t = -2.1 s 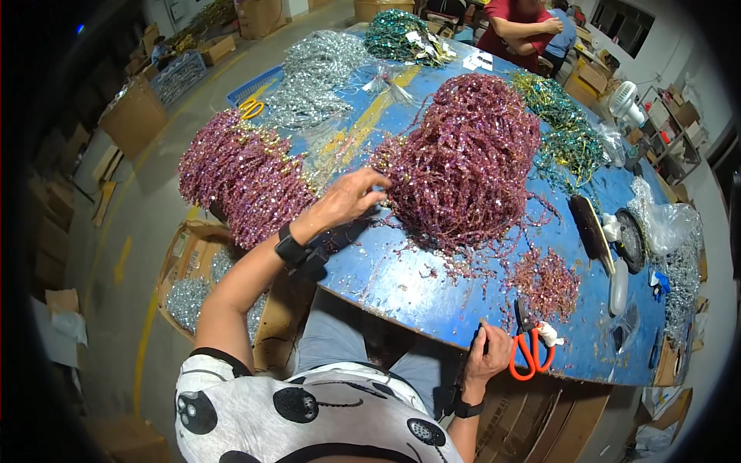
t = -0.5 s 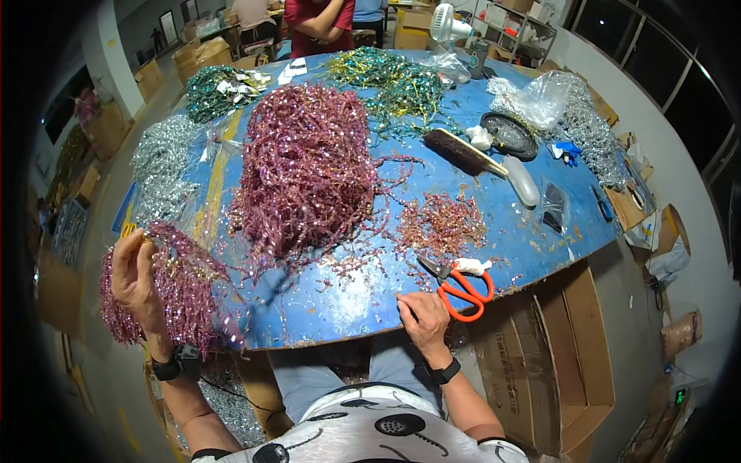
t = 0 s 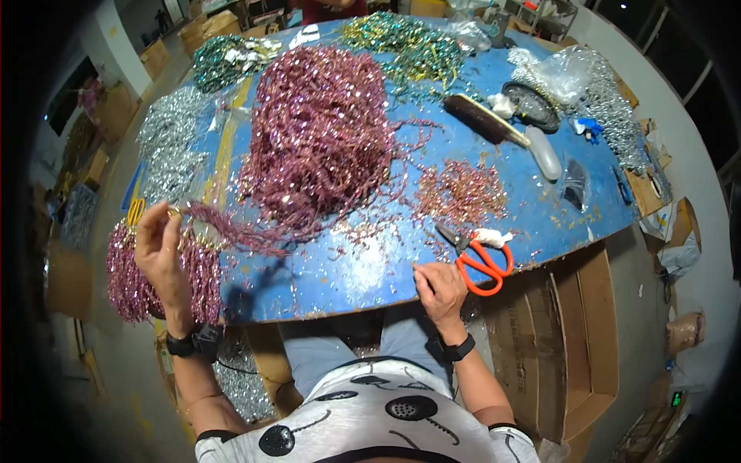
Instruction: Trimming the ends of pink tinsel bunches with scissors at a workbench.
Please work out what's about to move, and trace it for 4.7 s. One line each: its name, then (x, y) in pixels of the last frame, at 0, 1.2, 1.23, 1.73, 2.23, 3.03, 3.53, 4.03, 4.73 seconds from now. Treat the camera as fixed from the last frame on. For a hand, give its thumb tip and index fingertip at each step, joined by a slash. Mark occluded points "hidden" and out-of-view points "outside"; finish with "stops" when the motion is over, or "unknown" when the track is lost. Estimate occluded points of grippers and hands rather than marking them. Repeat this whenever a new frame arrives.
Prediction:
pink tinsel bunch with gold cap: (237, 229) (307, 284) (305, 284) (203, 297) (295, 276) (327, 337) (348, 294) (345, 285) (346, 287)
left hand: (178, 220)/(171, 205) (260, 275)/(252, 267) (256, 277)/(248, 268) (176, 293)/(170, 279) (236, 244)/(236, 228) (307, 347)/(305, 334) (289, 300)/(288, 292) (289, 298)/(292, 291) (283, 301)/(286, 296)
right hand: (419, 273)/(420, 267) (339, 299)/(339, 285) (341, 297)/(343, 283) (318, 272)/(309, 247) (330, 306)/(318, 287) (309, 354)/(292, 293) (402, 297)/(392, 274) (376, 300)/(376, 255) (411, 284)/(406, 269)

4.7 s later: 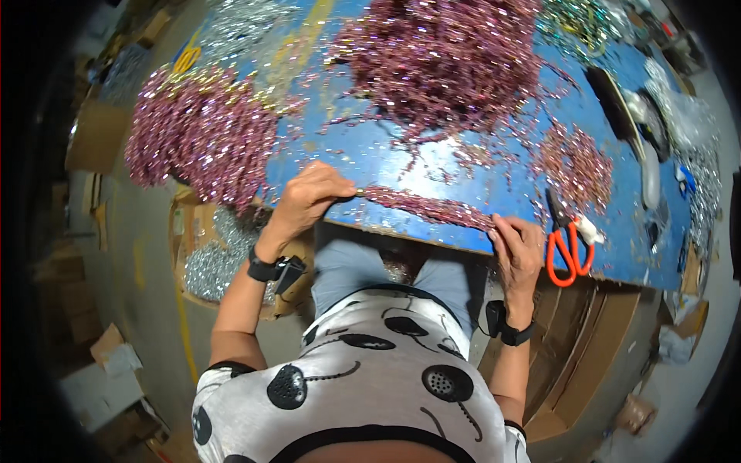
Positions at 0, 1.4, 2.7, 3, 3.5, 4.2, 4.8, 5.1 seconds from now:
pink tinsel bunch with gold cap: (426, 208) (433, 208) (438, 202) (445, 209) (452, 224) (448, 216) (444, 217) (441, 218)
orange-handled scissors: (565, 240) (564, 239) (494, 293) (478, 286) (479, 292) (480, 281) stops
left hand: (343, 197)/(351, 193) (330, 192)/(344, 184) (481, 215)/(474, 200) (484, 224)/(479, 216) (491, 251)/(482, 246) (494, 239)/(478, 238) (490, 245)/(471, 242) (488, 246)/(473, 242)
right hand: (493, 235)/(498, 217) (564, 265)/(583, 250) (466, 332)/(490, 283) (444, 326)/(483, 266) (446, 321)/(481, 274) (464, 295)/(478, 279) (445, 310)/(479, 272) (460, 298)/(474, 274)

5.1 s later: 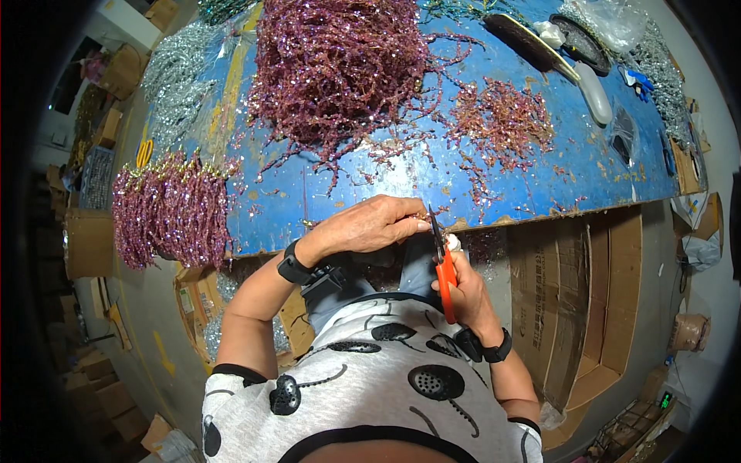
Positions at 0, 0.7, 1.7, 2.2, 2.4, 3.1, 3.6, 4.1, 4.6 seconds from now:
pink tinsel bunch with gold cap: (376, 216) (365, 212) (361, 215) (365, 213) (365, 213) (366, 217) (365, 217) (365, 218) (405, 203)
orange-handled scissors: (443, 264) (455, 260) (435, 263) (460, 267) (458, 266) (449, 268) (443, 266) (446, 260) (493, 239)
left hand: (428, 227)/(418, 228) (400, 207)/(406, 178) (401, 218)/(409, 207) (407, 220)/(405, 191) (409, 206)/(403, 186) (408, 206)/(407, 198) (398, 217)/(407, 214) (400, 224)/(408, 219) (348, 216)/(349, 198)
right hand: (433, 285)/(440, 259) (447, 281)/(445, 258) (427, 279)/(442, 256) (454, 289)/(452, 260) (452, 288)/(450, 260) (434, 293)/(449, 258) (432, 290)/(443, 258) (439, 273)/(441, 262) (473, 261)/(488, 240)

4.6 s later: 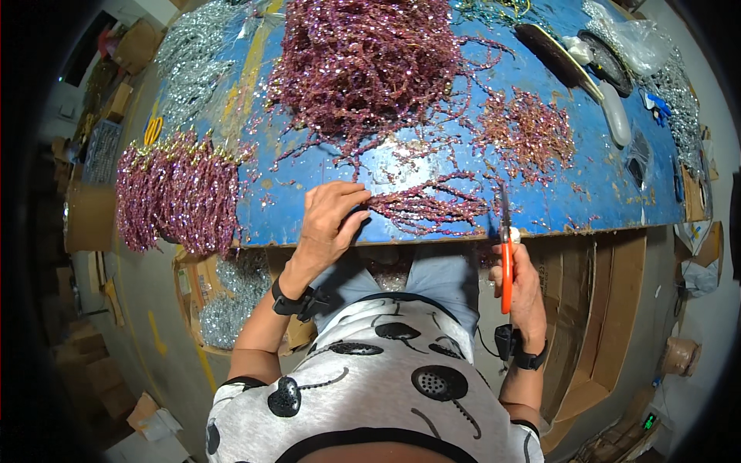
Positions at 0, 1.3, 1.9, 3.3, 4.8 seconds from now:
pink tinsel bunch with gold cap: (424, 206) (403, 235) (380, 239) (385, 219) (381, 217)
orange-handled scissors: (506, 249) (535, 202) stops
left hand: (364, 214)/(367, 196) (331, 242)/(331, 234) (336, 257)/(337, 248) (310, 228)/(316, 221) (306, 225)/(309, 219)
right hand: (485, 269)/(500, 250) (459, 246)/(450, 227) (394, 251)/(392, 200) (457, 222)/(455, 208) (451, 221)/(455, 205)

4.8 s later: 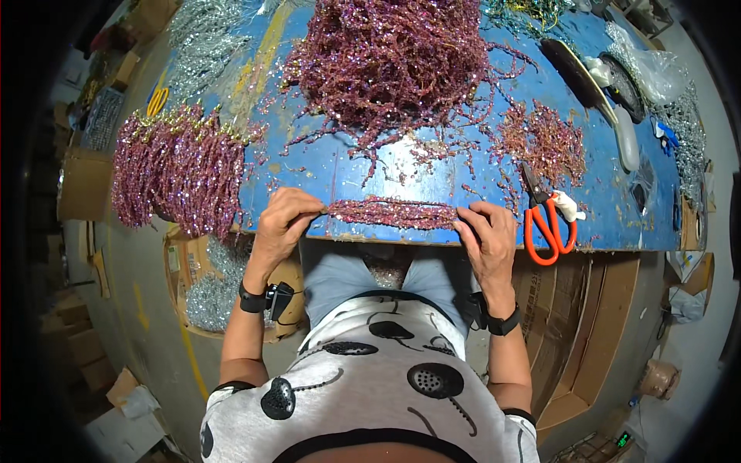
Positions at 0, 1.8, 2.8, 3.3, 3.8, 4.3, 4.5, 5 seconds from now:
pink tinsel bunch with gold cap: (391, 213) (382, 212) (381, 210) (376, 212) (389, 207) (379, 211) (383, 209) (261, 257)
orange-handled scissors: (545, 216) (540, 216) (469, 269) (529, 236) (543, 215) stops
left hand: (312, 214)/(316, 208) (441, 230)/(442, 209) (425, 226)/(438, 211) (440, 244)/(442, 203) (321, 219)/(319, 201) (318, 212)/(318, 205) (321, 215)/(321, 206) (221, 240)/(220, 220)
right hand: (460, 225)/(466, 209) (538, 231)/(559, 219) (455, 287)/(465, 262) (515, 250)/(537, 228) (474, 229)/(497, 199) (412, 230)/(416, 198) (411, 226)/(416, 195) (426, 229)/(436, 194)

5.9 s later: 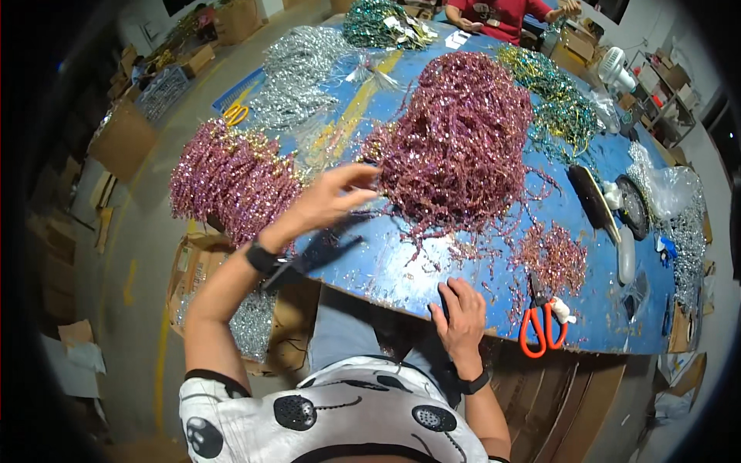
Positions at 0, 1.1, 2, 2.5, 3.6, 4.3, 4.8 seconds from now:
pink tinsel bunch with gold cap: hidden (447, 274) (439, 291) (422, 294) (423, 290) (418, 289) (423, 293)
left hand: (373, 196)/(377, 172) (425, 319)/(431, 297) (401, 271)/(421, 255) (372, 259)/(383, 256) (353, 271)/(359, 268) (346, 272)/(354, 266) (354, 275)/(360, 270)
right hand: (434, 306)/(444, 288) (440, 286)/(449, 263) (490, 326)/(482, 317) (431, 332)/(431, 299) (480, 311)/(483, 300) (475, 313)/(482, 303) (484, 313)/(488, 305)

